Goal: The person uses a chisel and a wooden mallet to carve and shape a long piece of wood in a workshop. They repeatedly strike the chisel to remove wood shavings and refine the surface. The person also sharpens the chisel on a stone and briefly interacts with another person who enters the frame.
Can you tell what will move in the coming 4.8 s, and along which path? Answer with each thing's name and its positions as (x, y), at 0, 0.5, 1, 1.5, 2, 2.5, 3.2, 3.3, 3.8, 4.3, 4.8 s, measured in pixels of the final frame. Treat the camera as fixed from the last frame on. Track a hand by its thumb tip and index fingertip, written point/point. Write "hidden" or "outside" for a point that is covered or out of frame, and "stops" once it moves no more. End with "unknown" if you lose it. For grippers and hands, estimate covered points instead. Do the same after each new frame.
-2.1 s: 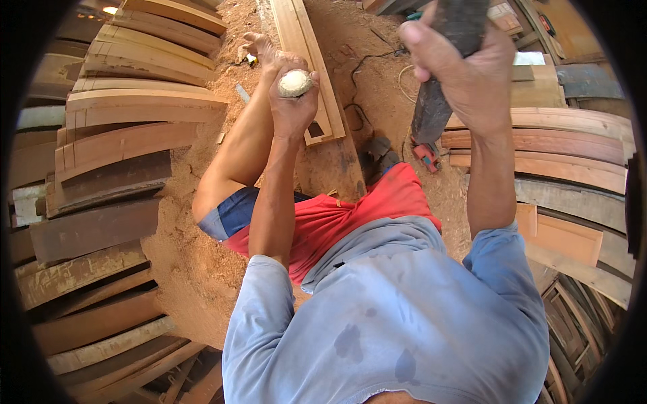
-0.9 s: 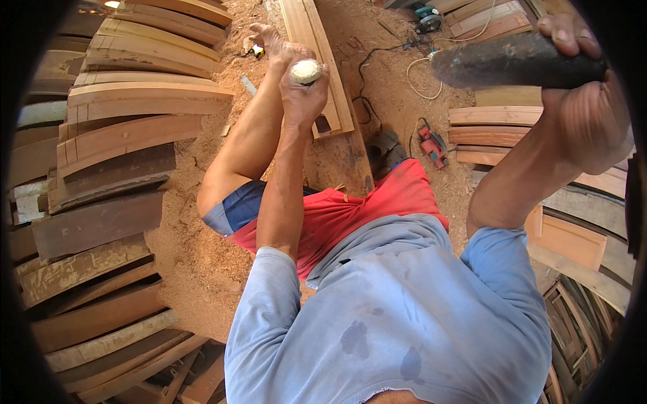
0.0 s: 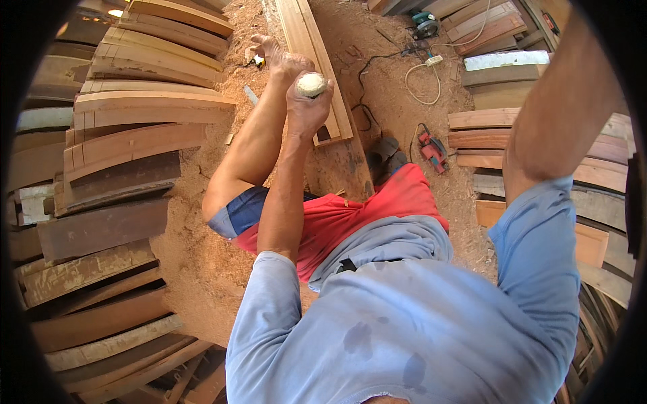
chisel with worn round wooden handle: (310, 86) (313, 88) (320, 100) (294, 87) (303, 85) (307, 95) (310, 88) (311, 90) (301, 107) (304, 87) (326, 86)
dark wooden mallet: (345, 55) (355, 38) (355, 76) (437, 38) (446, 42) (328, 70) (333, 52) (365, 19) (345, 90) (488, 60) (486, 63)
left hand: (332, 83)/(323, 86) (334, 80)/(325, 85) (340, 92)/(331, 83) (316, 79)/(309, 78) (320, 80)/(317, 74) (330, 78)/(322, 77) (328, 82)/(318, 82) (327, 83)/(320, 81) (325, 98)/(317, 86) (324, 76)/(318, 73) (344, 79)/(334, 82)

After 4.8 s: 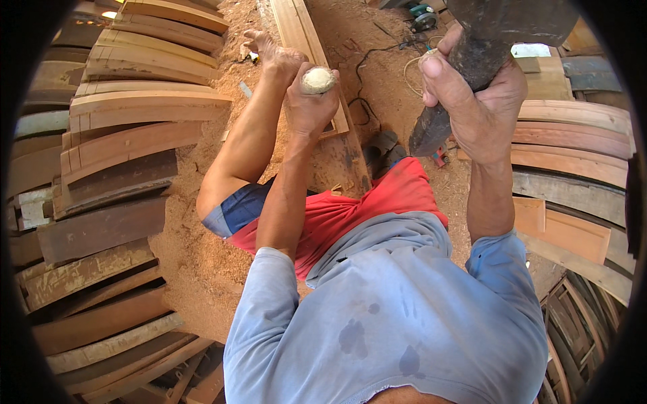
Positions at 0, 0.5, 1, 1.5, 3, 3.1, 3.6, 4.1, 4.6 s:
chisel with worn round wooden handle: (317, 81) (315, 86) (323, 87) (325, 93) (306, 97) (307, 96) (318, 105) (324, 121) (300, 95)
dark wooden mallet: (481, 50) (532, 63) (537, 66) (364, 47) (402, 29) (395, 30) (348, 76) (359, 98) (463, 55)
left hand: (336, 73)/(326, 77) (335, 77)/(322, 81) (342, 79)/(331, 82) (342, 87)/(334, 88) (330, 84)/(320, 91) (330, 86)/(320, 94) (341, 88)/(330, 94) (342, 94)/(334, 96) (322, 86)/(313, 89)
right hand: (426, 57)/(437, 55) (481, 43)/(490, 28) unknown

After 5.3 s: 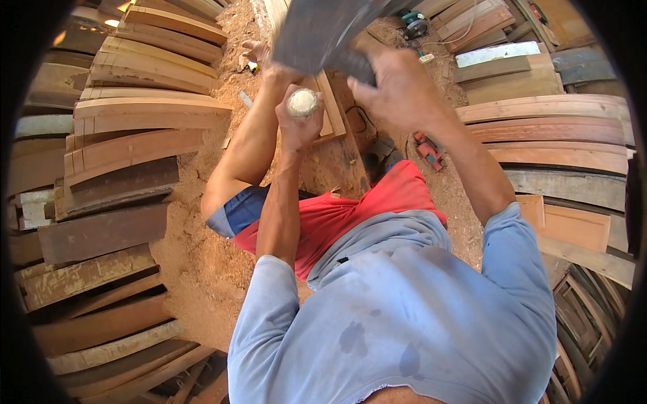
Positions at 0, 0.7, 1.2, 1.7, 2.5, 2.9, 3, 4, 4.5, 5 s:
chisel with worn round wooden handle: (302, 103) (299, 98) (293, 100) (315, 108) (284, 78) (332, 48) (332, 50) (334, 37) (331, 45) (328, 38)
dark wooden mallet: (342, 48) (383, 36) (371, 51) (363, 70) (392, 148) (478, 71) (485, 68) (485, 49) (413, 21) (449, 21)
left hand: (322, 94)/(312, 98) (319, 91)/(311, 90) (314, 89)/(307, 85) (335, 101)/(324, 102) (311, 59)/(297, 67) (355, 42)/(341, 44) (353, 42)/(340, 43) (353, 40)/(346, 34) (349, 45)/(341, 41) (351, 39)/(340, 39)
right hand: (353, 79)/(363, 64) (338, 34)/(354, 14) (368, 91)/(375, 67) (365, 98)/(370, 77) (385, 159)/(390, 159) (452, 77)/(454, 72) (459, 71)/(461, 66) (458, 48)/(462, 46) (390, 23)/(398, 22) (420, 18)/(426, 14)

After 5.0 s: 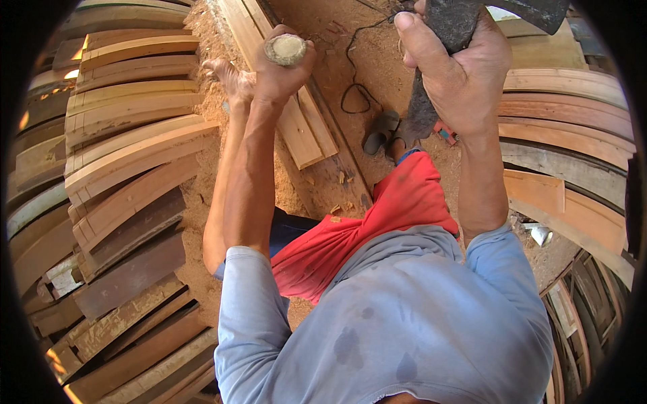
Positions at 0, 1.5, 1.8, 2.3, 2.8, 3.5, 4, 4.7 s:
chisel with worn round wooden handle: (286, 50) (299, 58) (317, 61) (327, 72) (296, 63) (306, 65) (314, 66) (289, 76)
dark wooden mallet: (455, 20) (450, 34) (414, 38) (378, 52) (391, 60) (489, 60) (497, 59) (441, 51)
left hand: (316, 44)/(304, 45) (323, 55)/(312, 51) (337, 59)/(327, 56) (345, 73)/(338, 59) (324, 58)/(314, 55) (331, 60)/(321, 59) (336, 65)/(326, 61) (319, 69)/(305, 67)
right hand: (403, 20)/(414, 10) (405, 41)/(413, 26) (383, 58)/(394, 43) (383, 72)/(389, 59) (364, 85)/(374, 64) (440, 63)/(452, 57) (447, 58)/(459, 54) (398, 60)/(411, 53)

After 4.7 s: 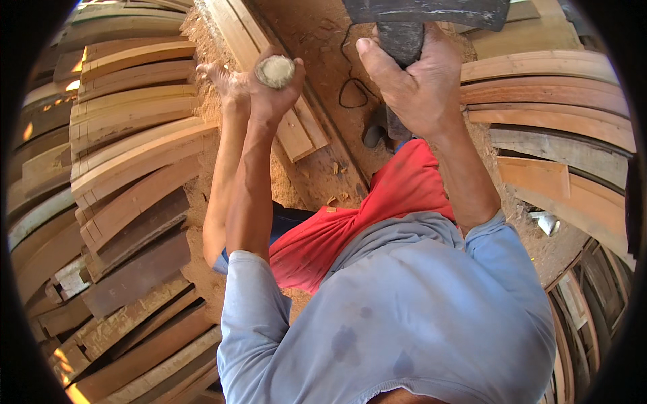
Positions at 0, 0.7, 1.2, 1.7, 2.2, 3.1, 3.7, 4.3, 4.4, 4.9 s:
chisel with worn round wooden handle: (275, 72) (301, 70) (311, 79) (297, 76) (326, 91) (308, 89) (294, 90) (308, 95) (319, 96) (301, 92)
dark wooden mallet: (406, 28) (458, 31) (391, 40) (434, 47) (358, 71) (462, 51) (408, 61) (460, 58) (433, 55) (417, 61)
left hand: (303, 63)/(290, 62) (323, 66)/(312, 64) (331, 77)/(320, 72) (321, 69)/(309, 69) (345, 84)/(335, 75) (329, 84)/(319, 83) (321, 84)/(310, 83) (331, 91)/(321, 87) (338, 97)/(329, 90) (326, 87)/(315, 87)
right hand: (364, 42)/(377, 34) (403, 37)/(419, 32) (364, 70)/(374, 53) (383, 69)/(393, 56) (362, 90)/(374, 73) (405, 63)/(417, 55) (383, 91)/(391, 74) (408, 76)/(421, 63) (389, 86)/(400, 70) (390, 93)/(398, 78)

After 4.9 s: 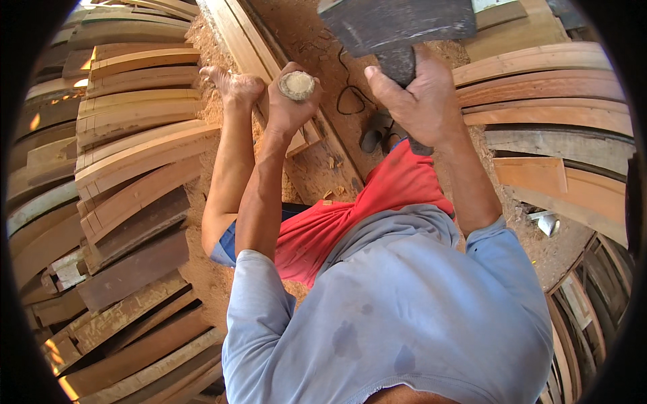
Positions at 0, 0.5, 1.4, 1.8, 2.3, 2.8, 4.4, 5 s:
chisel with worn round wooden handle: (297, 86) (305, 92) (280, 96) (297, 102) (312, 119) (271, 92) (272, 53) (264, 78)
dark wooden mallet: (394, 45) (416, 43) (360, 77) (416, 53) (355, 87) (351, 94) (420, 35) (302, 53)
left hand: (320, 82)/(311, 81) (326, 87)/(317, 86) (305, 86)/(294, 86) (320, 94)/(310, 95) (332, 117)/(328, 99) (297, 73)/(284, 75) (293, 44)/(282, 49) (286, 63)/(271, 47)
right hand: (372, 72)/(380, 62) (381, 69)/(389, 56) (350, 112)/(354, 97) (382, 87)/(387, 69) (343, 122)/(348, 100) (347, 131)/(348, 106) (379, 55)/(392, 47) (316, 83)/(322, 63)

